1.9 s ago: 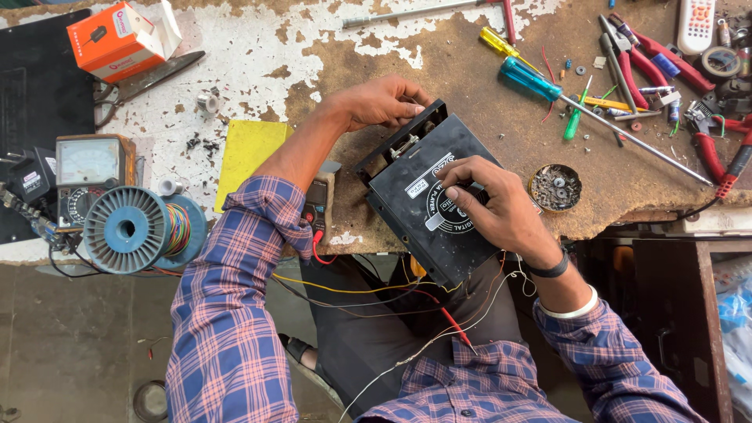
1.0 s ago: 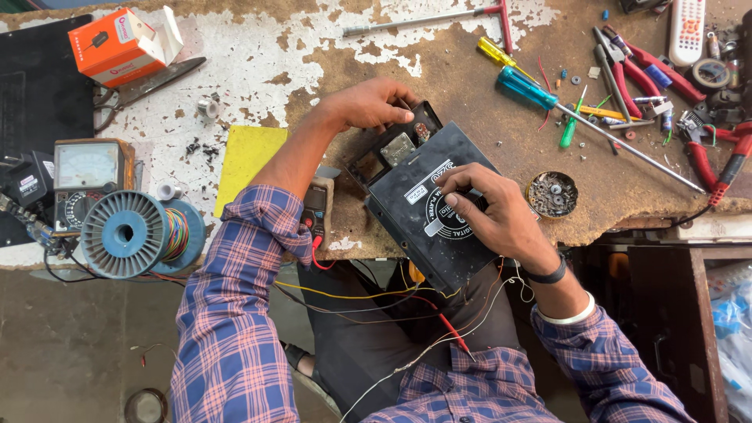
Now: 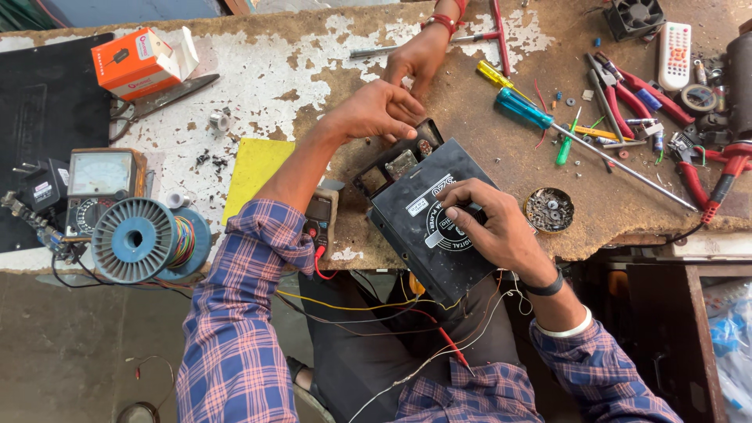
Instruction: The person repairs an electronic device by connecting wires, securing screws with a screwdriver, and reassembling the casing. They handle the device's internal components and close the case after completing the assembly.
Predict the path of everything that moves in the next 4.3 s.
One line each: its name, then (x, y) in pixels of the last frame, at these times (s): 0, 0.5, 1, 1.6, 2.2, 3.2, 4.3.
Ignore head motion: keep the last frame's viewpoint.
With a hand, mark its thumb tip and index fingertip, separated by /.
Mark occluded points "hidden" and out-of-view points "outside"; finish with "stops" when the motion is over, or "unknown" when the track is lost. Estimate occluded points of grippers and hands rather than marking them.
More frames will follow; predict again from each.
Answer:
black metal audio player with loose panel: (439, 215) (439, 218) (443, 214) (437, 213) (434, 185) (480, 205) (462, 208)
left hand: (413, 135)/(420, 113) (397, 53)/(393, 53) (411, 231)/(402, 202) (427, 215)/(365, 192) (413, 221)/(372, 198) (451, 263)/(405, 226) (462, 268)/(413, 223)
right hand: (448, 213)/(450, 205) (452, 212)/(454, 205) (461, 203)/(459, 196) (492, 184)/(495, 181) (522, 191)/(520, 190) (534, 168)/(523, 146) (514, 176)/(504, 153)

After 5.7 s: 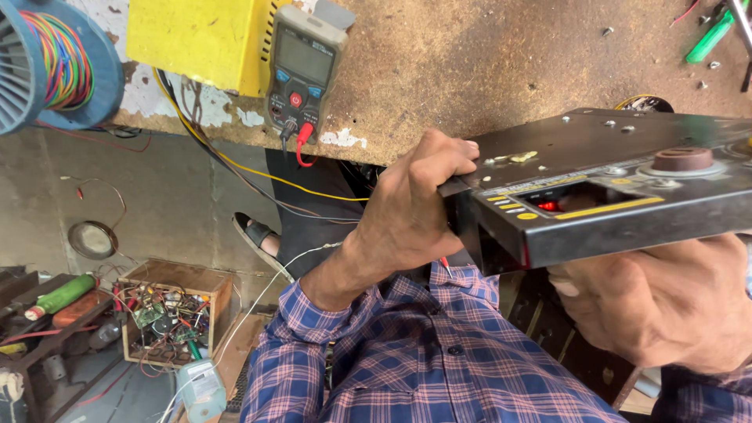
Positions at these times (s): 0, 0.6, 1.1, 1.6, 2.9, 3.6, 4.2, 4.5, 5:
black metal audio player with loose panel: (611, 188) (602, 195) (603, 191) (601, 192) (604, 192) (610, 187) (627, 183) (623, 121) (657, 108)
left hand: (498, 205)/(459, 158) (500, 207)/(457, 162) (494, 200)/(456, 161) (493, 193)/(455, 161) (498, 206)/(455, 166) (493, 212)/(453, 164) (508, 217)/(454, 157) (517, 208)/(461, 135) (542, 236)/(482, 165)
right hand: (575, 254)/(569, 227) (572, 254)/(570, 219) (568, 240)/(574, 191) (562, 242)/(567, 199) (569, 251)/(569, 199) (559, 251)/(572, 220) (692, 293)/(701, 272) outside outside

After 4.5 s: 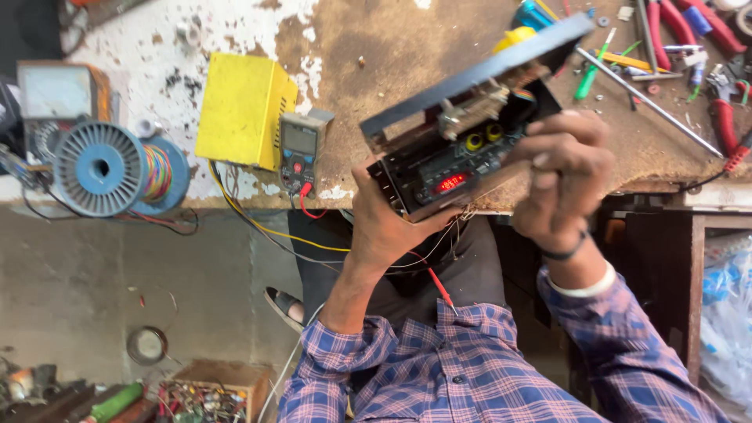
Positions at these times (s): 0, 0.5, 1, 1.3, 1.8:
black metal audio player with loose panel: (470, 132) (481, 121) (467, 169) (436, 197) (416, 212)
left hand: (454, 211)/(396, 160) (461, 216)/(412, 175) (438, 220)/(395, 184) (443, 228)/(393, 185) (425, 264)/(363, 219)
right hand: (546, 170)/(546, 163) (598, 108)/(593, 101) (533, 153)/(532, 135) (431, 128)/(437, 126) (448, 143)/(447, 135)

